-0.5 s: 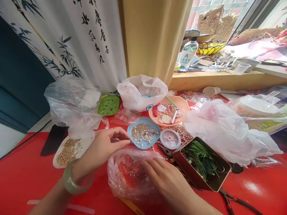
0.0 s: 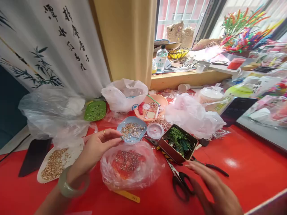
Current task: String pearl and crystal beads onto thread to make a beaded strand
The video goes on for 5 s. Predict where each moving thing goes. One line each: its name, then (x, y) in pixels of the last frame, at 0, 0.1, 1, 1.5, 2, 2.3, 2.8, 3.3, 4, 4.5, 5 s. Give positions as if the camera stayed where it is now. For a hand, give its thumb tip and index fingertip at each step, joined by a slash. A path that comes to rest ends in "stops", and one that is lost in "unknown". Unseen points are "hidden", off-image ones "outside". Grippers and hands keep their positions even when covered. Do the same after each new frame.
black-handled pliers: (204, 166) (204, 166) (204, 166) (250, 187) (204, 191) (216, 180) (220, 180) (226, 181) stops
rectangular tin of green cords: (178, 143) (178, 143) (178, 143) (178, 143) (178, 143) (178, 143) (194, 146) (219, 149) stops
yellow-and-black pliers: (155, 145) (155, 145) (155, 145) (155, 145) (155, 145) (155, 145) (155, 145) (155, 145) (168, 142) (156, 146) (135, 138)
thin beading thread: (122, 137) (124, 138) (137, 153) (143, 159) (140, 157) (137, 152) (139, 156) (143, 159) (142, 158) hidden hidden
left hand: (123, 138)/(121, 135) (125, 140)/(123, 137) (137, 155)/(135, 147) (142, 162)/(140, 155) (139, 159)/(136, 153) (137, 154)/(134, 149) (139, 158)/(136, 153) (143, 161)/(141, 159) (143, 160)/(141, 158) (163, 150)/(160, 148) (138, 144)/(138, 143)
right hand: (192, 179)/(187, 166) (208, 179)/(208, 164) (207, 187)/(212, 168) (241, 201)/(229, 176) (207, 198)/(198, 177) (212, 185)/(211, 168) (203, 168)/(201, 167) (222, 167)/(225, 153) (176, 144)/(177, 151) (174, 141)/(170, 145) (165, 161)/(160, 148)

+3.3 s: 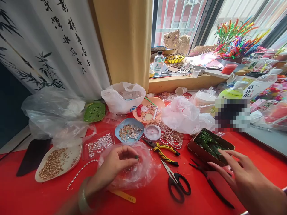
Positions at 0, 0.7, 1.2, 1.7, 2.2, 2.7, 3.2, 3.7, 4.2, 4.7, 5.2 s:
yellow-and-black pliers: (159, 148) (163, 142) (153, 146) (133, 138) (143, 148) (157, 145) (170, 142) (168, 147) (168, 151) (164, 162) (164, 165)
thin beading thread: (138, 158) (137, 156) hidden hidden hidden hidden (149, 141) (144, 136) (144, 139) stops
left hand: (138, 159)/(137, 157) (138, 158)/(137, 157) (157, 148)/(155, 146) (133, 142)/(133, 141) (146, 150)/(144, 146) (162, 152)/(159, 148) (149, 142)/(146, 139) (144, 137)/(142, 133) (145, 140)/(143, 136) (147, 141)/(142, 141) (145, 137)/(141, 141)
right hand: (214, 166)/(217, 153) (171, 144)/(172, 151) (168, 140)/(165, 144) (159, 158)/(155, 146) (161, 186)/(163, 165) (162, 166)/(157, 151) (174, 155)/(163, 150) (182, 159)/(167, 153) (176, 157)/(170, 157) (170, 174)/(165, 175) (169, 176)/(165, 180)

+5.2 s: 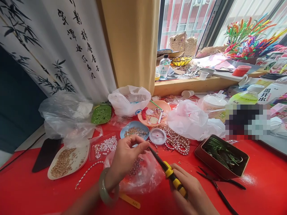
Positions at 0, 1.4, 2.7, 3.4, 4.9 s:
yellow-and-black pliers: (170, 172) (167, 151) (187, 156) (176, 156) (176, 156)
black-handled scissors: (180, 186) (180, 186) (180, 186) (182, 189) (163, 172)
thin beading thread: (148, 144) (149, 146) (148, 142) (148, 143) (151, 151)
left hand: (150, 143)/(146, 147) (152, 147)/(151, 142) (146, 142)/(144, 138) (149, 144)/(146, 139) (147, 154)/(152, 155)
right hand: (174, 184)/(170, 189) (172, 156)/(168, 153) (192, 164)/(189, 162) (189, 196)/(182, 184) (158, 175)/(154, 180)

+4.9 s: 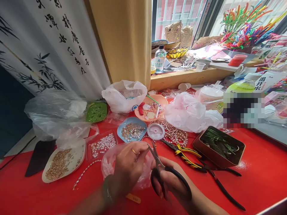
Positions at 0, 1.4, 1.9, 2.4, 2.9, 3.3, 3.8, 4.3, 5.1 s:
black-handled scissors: (161, 168) hidden (169, 163) stops
flat yellow strip tool: (132, 197) (132, 197) (132, 197) (115, 190) (132, 175) (143, 123) (143, 121) (147, 109) (141, 122)
thin beading thread: (148, 146) (150, 146) (144, 140) (133, 132) (127, 127) (130, 128) (127, 127) (121, 123) (129, 127)
left hand: (145, 149)/(150, 150) (148, 149)/(148, 145) (142, 141)/(139, 139) (132, 134)/(131, 129) (126, 129)/(126, 125) (128, 131)/(129, 126) (126, 128)/(126, 127) (120, 124)/(119, 119) (126, 128)/(126, 126)
right hand: (157, 171)/(153, 175) (154, 149)/(149, 145) (162, 145)/(160, 147) (127, 196)/(128, 198) (142, 170)/(139, 181) (149, 128)/(145, 131) (144, 123)/(142, 127) (151, 113)/(146, 110) (144, 124)/(143, 123)

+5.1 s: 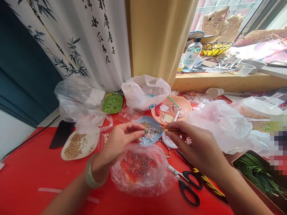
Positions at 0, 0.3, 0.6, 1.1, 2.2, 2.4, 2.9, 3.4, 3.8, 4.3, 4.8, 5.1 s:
flat yellow strip tool: (165, 130) hidden hidden hidden (181, 122) (178, 153) (183, 163) stops
thin beading thread: (148, 130) (151, 134) (151, 136) (152, 136) (148, 128) (137, 120) (139, 122) (157, 122) (164, 116) (164, 104) (160, 107) (155, 109)
left hand: (145, 131)/(145, 129) (148, 134)/(148, 131) (149, 135)/(148, 131) (149, 136)/(149, 132) (146, 130)/(144, 127) (135, 121)/(135, 118) (137, 124)/(135, 120) (154, 124)/(156, 122) (164, 126)/(165, 122) (162, 115)/(162, 117) (160, 109)/(160, 110) (159, 109)/(156, 110)
right hand: (168, 132)/(166, 130) (164, 136)/(161, 137) (162, 137)/(160, 138) (163, 137)/(161, 139) (181, 126)/(183, 133) (182, 150)/(185, 156) (182, 143)/(184, 143) (180, 123)/(178, 123) (169, 110)/(166, 112) (175, 86)/(170, 88) (161, 114)/(155, 111) (157, 115)/(153, 113)

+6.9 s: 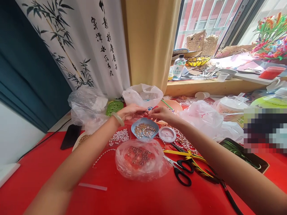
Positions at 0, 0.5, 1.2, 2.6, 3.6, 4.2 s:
thin beading thread: (148, 112) (149, 113) (150, 112) (152, 101) (153, 89) (143, 101)
left hand: (148, 110)/(149, 112) (148, 110)/(148, 113) (149, 110)/(151, 112) (153, 107)/(152, 111) (155, 78)/(155, 85) (135, 78)/(137, 82)
right hand: (149, 117)/(149, 119) (147, 116)/(147, 118) (150, 117)/(151, 120) (153, 96)/(151, 89) (161, 90)/(154, 96) (154, 118)/(148, 120)

